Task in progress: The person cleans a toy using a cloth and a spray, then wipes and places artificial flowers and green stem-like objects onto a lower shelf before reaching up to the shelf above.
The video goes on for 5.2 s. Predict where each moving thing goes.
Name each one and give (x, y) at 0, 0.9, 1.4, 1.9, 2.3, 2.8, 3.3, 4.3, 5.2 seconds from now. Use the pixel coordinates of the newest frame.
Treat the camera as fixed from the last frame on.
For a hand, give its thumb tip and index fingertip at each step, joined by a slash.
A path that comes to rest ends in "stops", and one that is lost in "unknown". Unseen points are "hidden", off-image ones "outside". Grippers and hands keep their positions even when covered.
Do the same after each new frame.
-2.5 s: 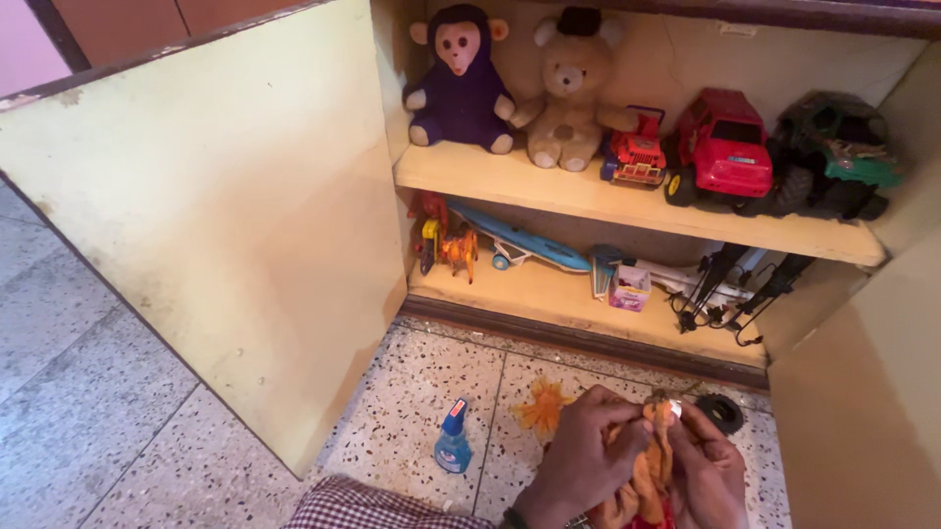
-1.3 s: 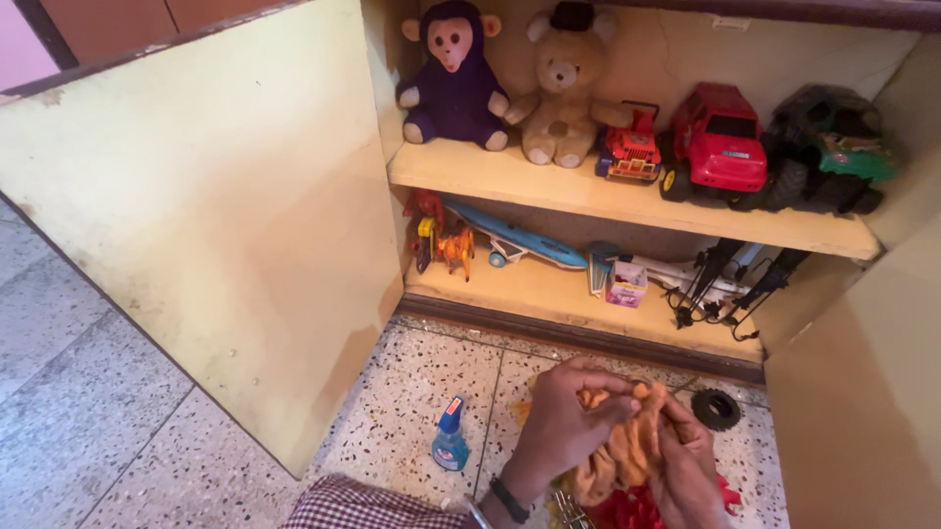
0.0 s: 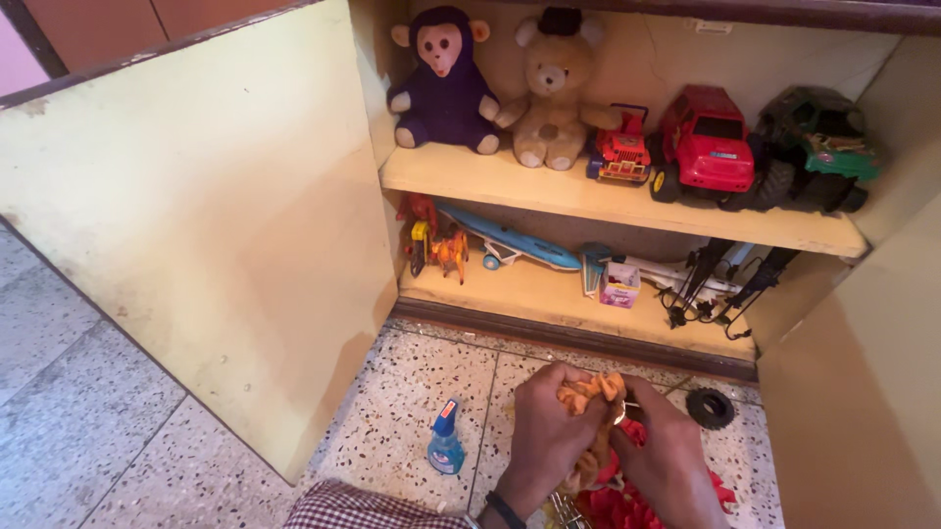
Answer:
orange cloth: (593, 419) (609, 394) (617, 404) (591, 389) (613, 411) (592, 418) (611, 387) (593, 447) (578, 474)
small round silver toy wheel rim: (620, 410) (624, 398) (645, 403) (636, 402) (636, 408) (639, 401) (633, 400) (641, 413) (631, 418)
left hand: (603, 396)/(591, 385) (610, 379)/(608, 359) (614, 415)/(617, 380) (601, 384)/(590, 359) (625, 415)/(609, 382) (606, 395)/(600, 385) (608, 389)/(602, 362) (595, 423)/(617, 396) (578, 430)/(600, 437)
right hand: (615, 431)/(621, 385) (621, 419)/(624, 384) (643, 408)/(643, 377) (632, 418)/(637, 382) (631, 428)/(640, 387) (631, 427)/(643, 382) (626, 422)/(642, 378) (637, 429)/(649, 390) (637, 442)/(643, 398)

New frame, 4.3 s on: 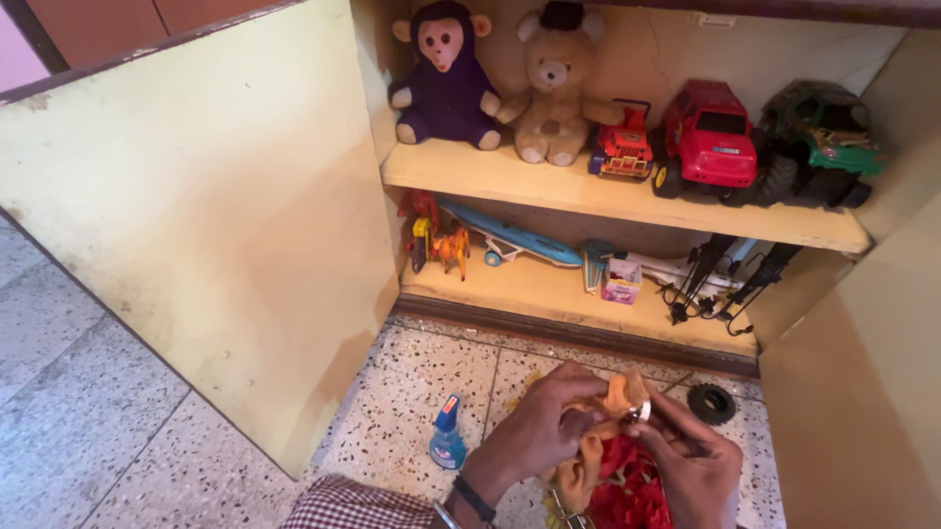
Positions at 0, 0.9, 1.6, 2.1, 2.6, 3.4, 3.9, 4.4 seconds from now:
orange cloth: (591, 444) (577, 470) (591, 466) (575, 445) (600, 413) (579, 468) (582, 448) (570, 403)
small round silver toy wheel rim: (640, 410) (630, 415) (638, 416) (659, 408) (652, 402) (634, 414) (619, 405) (607, 411)
left hand: (594, 419)/(616, 393) (577, 427)/(599, 434) (598, 437)/(603, 450) (545, 370)/(583, 381) (609, 426)/(612, 409) (596, 436)/(607, 446) (590, 399)/(596, 380) (590, 409)/(577, 398)
right hand: (635, 426)/(648, 387) (636, 439)/(642, 395) (638, 437)/(640, 393) (658, 431)/(667, 387) (646, 426)/(660, 382) (633, 434)/(637, 388) (621, 430)/(637, 385) (614, 411)/(602, 410)

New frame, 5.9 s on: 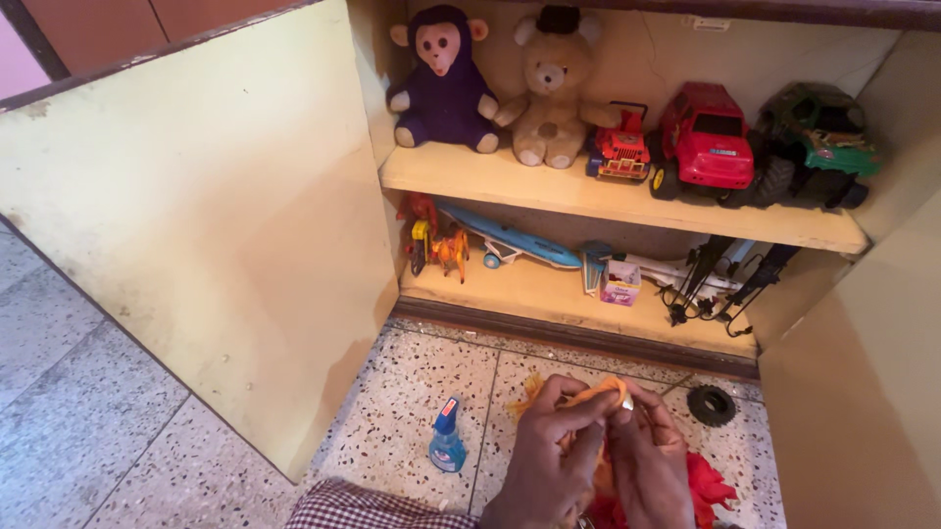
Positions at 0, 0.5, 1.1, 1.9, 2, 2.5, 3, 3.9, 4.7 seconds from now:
orange cloth: (597, 404) (596, 402) (594, 402) (594, 401) (590, 397) (594, 396) (597, 404) (573, 452) (557, 475)
small round silver toy wheel rim: (625, 401) (625, 399) (622, 402) (622, 402) (623, 403) (625, 400) (614, 400) (592, 400) (604, 411)
left hand: (600, 424)/(615, 395) (599, 424)/(615, 398) (599, 420)/(613, 395) (599, 416)/(613, 392) (590, 412)/(607, 386) (595, 415)/(612, 390) (594, 407)/(602, 396) (589, 395)/(577, 392) (584, 409)/(585, 424)
right hand: (622, 412)/(623, 383) (624, 410)/(626, 382) (621, 408)/(623, 385) (618, 413)/(624, 386) (618, 416)/(622, 387) (618, 418)/(622, 385) (610, 417)/(614, 382) (596, 425)/(610, 398) (598, 440)/(614, 391)

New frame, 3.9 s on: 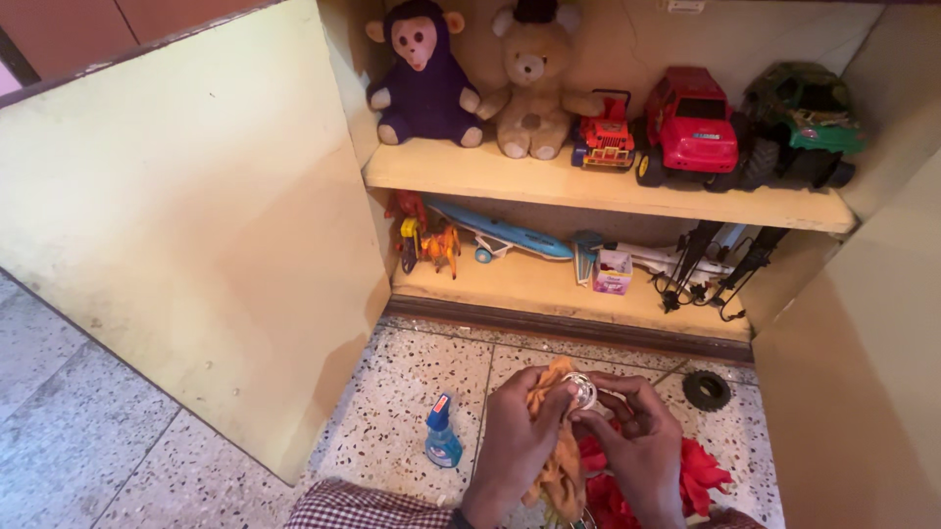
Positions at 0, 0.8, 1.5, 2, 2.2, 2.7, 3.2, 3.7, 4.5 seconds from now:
orange cloth: (559, 444) (546, 467) (557, 457) (561, 418) (555, 431) (583, 417) (588, 426) (577, 435) (556, 472)
small round silver toy wheel rim: (579, 391) (590, 402) (588, 399) (602, 399) (599, 395) (610, 390) (602, 394) (609, 401) (592, 416)
left hand: (572, 386)/(563, 384) (570, 400)/(573, 415) (546, 371)/(560, 398) (590, 412)/(587, 405) (585, 411)/(582, 395) (592, 403)/(589, 393) (583, 416)/(585, 403) (577, 391)/(579, 387) (577, 417)/(573, 417)
right hand: (585, 415)/(597, 388) (585, 430)/(599, 381) (590, 423)/(598, 378) (602, 424)/(610, 377) (593, 424)/(601, 373) (606, 407)/(605, 371) (605, 414)/(603, 381) (618, 412)/(603, 386) (598, 440)/(597, 395)

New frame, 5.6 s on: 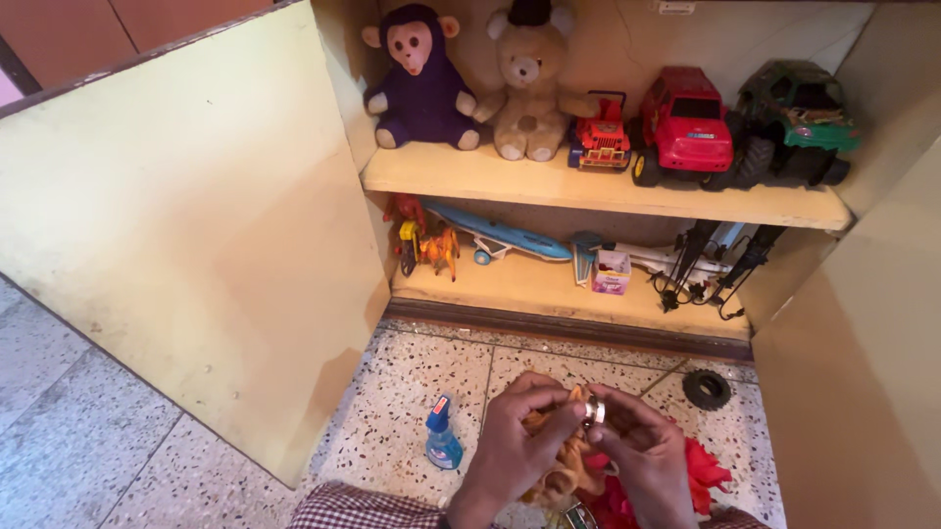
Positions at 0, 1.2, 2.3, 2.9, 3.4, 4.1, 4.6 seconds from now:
orange cloth: (559, 458) (561, 481) (571, 456) (558, 467) (554, 439) (552, 450) (543, 456)
small round silver toy wheel rim: (594, 411) (579, 404) (587, 376) (579, 381) (571, 380) (572, 383) (565, 386)
left hand: (577, 413)/(572, 410) (564, 411)/(579, 423) (568, 378)/(582, 397) (561, 379)/(571, 392) (549, 370)/(557, 371) (551, 373)/(559, 373) (553, 389)/(558, 400)
right hand: (593, 431)/(596, 389) (579, 417)/(577, 388) (589, 391)/(592, 357) (574, 400)/(584, 366) (566, 395)/(573, 363) stops

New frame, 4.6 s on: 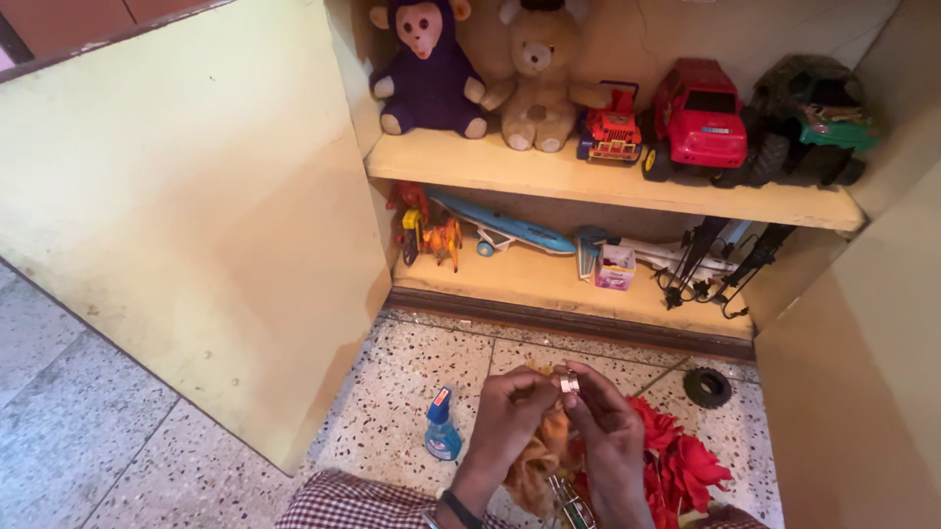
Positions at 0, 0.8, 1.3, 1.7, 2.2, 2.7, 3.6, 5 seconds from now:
orange cloth: (541, 453) (553, 456) (482, 467) (496, 479) stops
small round silver toy wheel rim: (568, 384) (573, 398) (598, 403) (570, 424) (607, 369) (659, 285) (639, 262) hidden
left hand: (556, 386)/(560, 397) (552, 398)/(558, 391) (549, 436)/(542, 426) (566, 438)/(576, 405) (621, 383)/(613, 351) (665, 296)/(657, 271) (640, 269)/(636, 258) (572, 397)/(576, 388)
right hand: (567, 400)/(573, 366) (574, 410)/(577, 384) (618, 412)/(597, 401) (575, 418)/(560, 411) (616, 366)/(601, 365) (671, 299)/(676, 287) (617, 306)/(653, 268) (574, 409)/(575, 378)

